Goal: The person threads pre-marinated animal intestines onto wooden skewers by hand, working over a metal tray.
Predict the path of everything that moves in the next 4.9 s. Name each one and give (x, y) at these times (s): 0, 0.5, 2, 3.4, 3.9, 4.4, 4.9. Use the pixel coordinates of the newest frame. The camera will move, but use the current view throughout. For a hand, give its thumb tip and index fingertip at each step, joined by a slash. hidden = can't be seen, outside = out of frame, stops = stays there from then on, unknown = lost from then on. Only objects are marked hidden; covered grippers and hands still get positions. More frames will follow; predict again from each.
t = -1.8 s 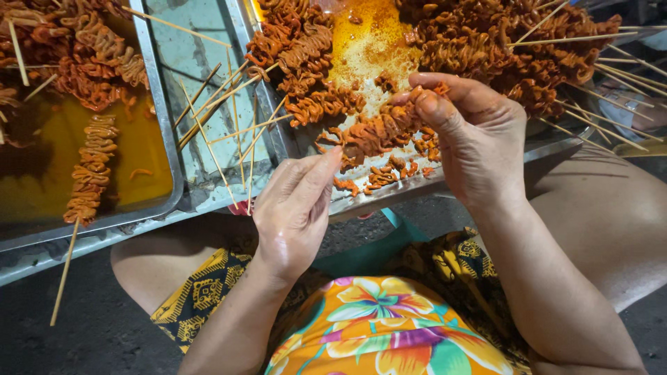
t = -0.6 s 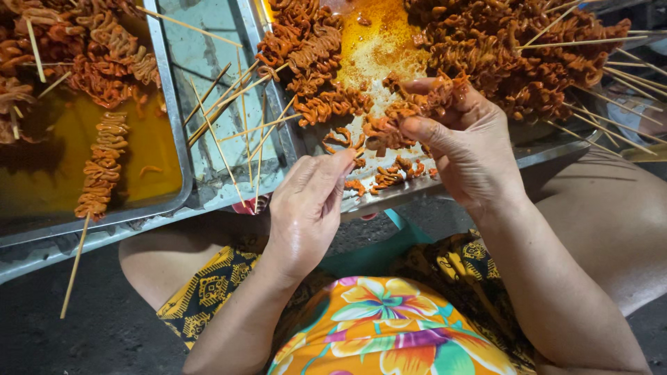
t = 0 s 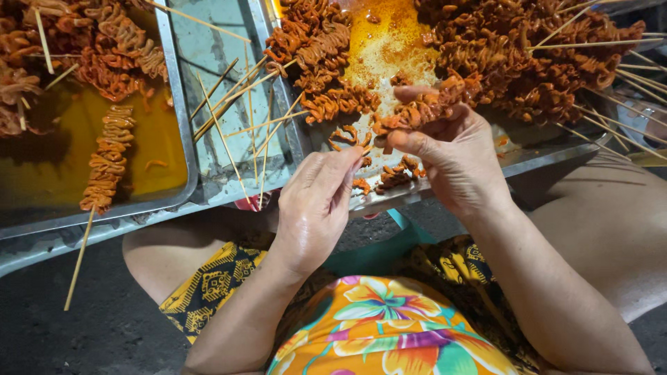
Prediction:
wooden skewer of marinated intestines: (425, 108) (422, 109) (398, 109) hidden hidden hidden hidden
wooden skewer of marinated intestines: (339, 103) (339, 103) (339, 103) (339, 103) (339, 103) (360, 108) (413, 118)
left hand: (355, 168)/(357, 151) (356, 167)/(356, 151) (342, 162)/(352, 159) (241, 133)/(240, 116) (316, 149)/(319, 120) (316, 143)/(315, 119) (359, 169)/(361, 140)
right hand: (397, 139)/(403, 92) (380, 168)/(388, 91) (428, 110)/(434, 67) (457, 62)/(466, 0) (495, 60)/(502, 19) (450, 116)/(445, 104) (403, 142)/(400, 114)

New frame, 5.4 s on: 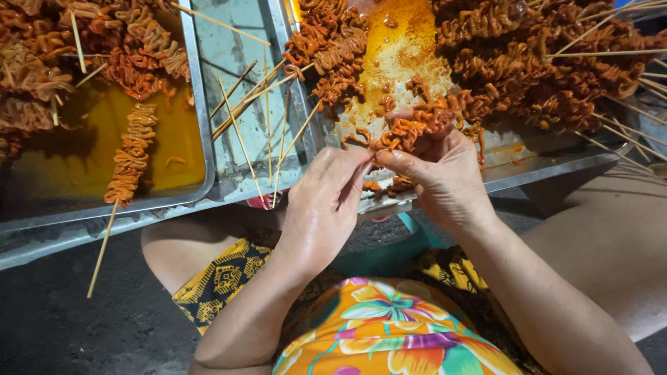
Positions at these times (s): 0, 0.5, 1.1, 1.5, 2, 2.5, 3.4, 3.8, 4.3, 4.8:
wooden skewer of marinated intestines: (419, 123) (411, 126) (402, 131) (408, 129) (419, 124) (386, 109) (380, 107) (375, 107) (375, 109) (379, 113)
left hand: (367, 170)/(366, 155) (359, 167)/(359, 154) (356, 168)/(358, 157) (361, 168)/(359, 157) (368, 168)/(364, 158) (332, 154)/(328, 149) (324, 153)/(319, 149) stops
right hand: (391, 159)/(398, 117) (476, 88)/(446, 74) (451, 107)/(430, 95) (413, 136)/(412, 104) (400, 147)/(402, 106) (492, 144)/(486, 125) (379, 167)/(361, 151) (424, 167)/(427, 155) (471, 133)/(466, 121) (431, 155)/(419, 135)

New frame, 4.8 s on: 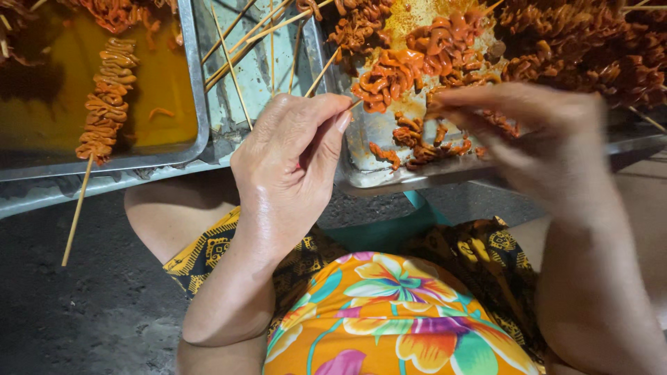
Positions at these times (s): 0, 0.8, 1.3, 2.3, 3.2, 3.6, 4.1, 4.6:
wooden skewer of marinated intestines: (417, 63) (414, 64) (414, 87) (407, 68) (402, 58) (407, 62) (402, 62) (401, 64)
left hand: (344, 112)/(339, 107) (342, 115)/(337, 110) (345, 132)/(344, 121) (335, 115)/(330, 110) (330, 112)/(325, 100) (330, 110)/(328, 105) (331, 114)/(326, 109) (327, 121)/(323, 107)
right hand: (461, 120)/(451, 95) (416, 135)/(420, 121) (491, 78)/(485, 68) (431, 150)/(420, 119) (458, 160)/(445, 124) (423, 189)/(412, 152) (503, 78)/(506, 72) (503, 78)/(507, 58)

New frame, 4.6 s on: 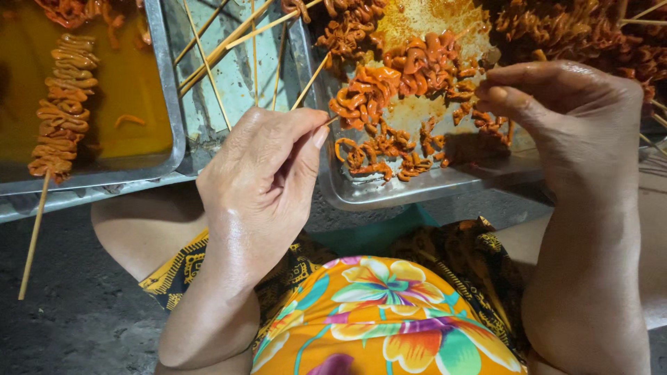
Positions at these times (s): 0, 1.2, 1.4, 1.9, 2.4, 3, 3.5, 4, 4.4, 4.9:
wooden skewer of marinated intestines: (396, 76) (397, 77) (397, 78) (386, 76) (386, 78) (394, 79) (384, 76) (395, 86) (404, 95) (405, 104)
small marinated intestine piece: hidden hidden hidden hidden hidden hidden (475, 93) (464, 81) (470, 75) (477, 84)
left hand: (320, 131)/(316, 118) (324, 124)/(319, 120) (326, 129)/(322, 119) (316, 123)/(314, 115) (319, 122)/(314, 115) (317, 125)/(315, 121) (310, 125)/(308, 121) (318, 131)/(316, 122) (329, 143)/(330, 129) (334, 146)/(334, 133)
right hand: (494, 90)/(499, 70) (468, 103)/(469, 90) (437, 120)/(438, 100) (437, 140)/(430, 96) (513, 133)/(530, 119) (469, 102)/(478, 85) (485, 92)/(488, 83) (487, 94)/(482, 77) (499, 87)/(497, 67) (505, 75)/(495, 61)

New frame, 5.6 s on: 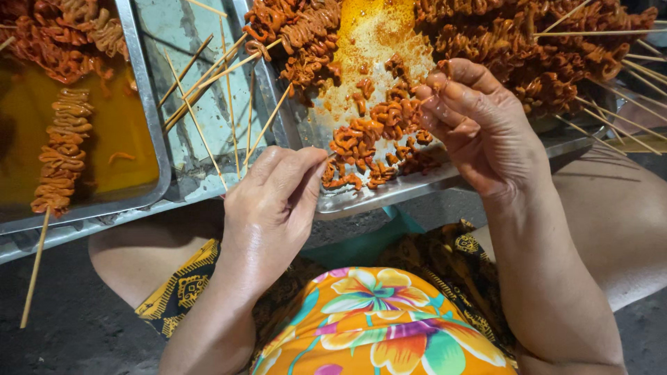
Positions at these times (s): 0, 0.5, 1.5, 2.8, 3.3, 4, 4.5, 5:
wooden skewer of marinated intestines: (384, 125) (379, 124) (386, 118) (367, 93) (378, 94) (372, 101) (368, 104) (374, 97)
left hand: (322, 166)/(319, 152) (317, 167)/(315, 148) (327, 163)/(323, 150) (306, 148)/(298, 141) (313, 148)/(306, 144) (311, 149)/(303, 145) (308, 151)/(301, 142) (305, 150)/(302, 144)
right hand: (454, 90)/(458, 69) (459, 92)/(461, 69) (458, 94)/(458, 80) (414, 145)/(412, 127) (349, 169)/(353, 157) (425, 122)/(419, 107) (428, 120)/(424, 98) (385, 162)/(398, 151)

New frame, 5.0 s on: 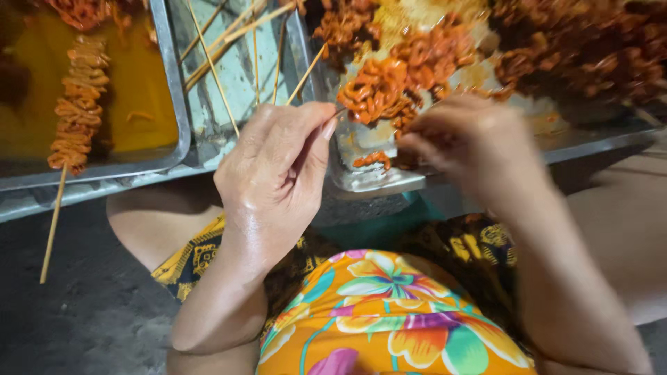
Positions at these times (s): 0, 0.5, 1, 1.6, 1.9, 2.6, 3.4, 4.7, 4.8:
wooden skewer of marinated intestines: (406, 69) (390, 105) (393, 118) (400, 105) (404, 102) (406, 96) (417, 90) (441, 47) (442, 41)
curled marinated intestine piece: hidden hidden (412, 142) (456, 75) (465, 66) (462, 63) hidden hidden hidden
left hand: (325, 125)/(324, 118) (316, 153)/(313, 137) (321, 160)/(318, 147) (337, 151)/(334, 141) (340, 147)/(340, 134) (342, 145)/(344, 125) (358, 138)/(357, 123) (359, 137)/(366, 126) (360, 138)/(367, 127)
right hand: (407, 144)/(421, 133) (406, 149)/(415, 142) (419, 152)/(415, 135) (492, 71)/(480, 63) (500, 65)/(484, 59) (491, 65)/(480, 57) (469, 87)/(465, 49) (421, 98)/(434, 48) (420, 89)/(435, 41)

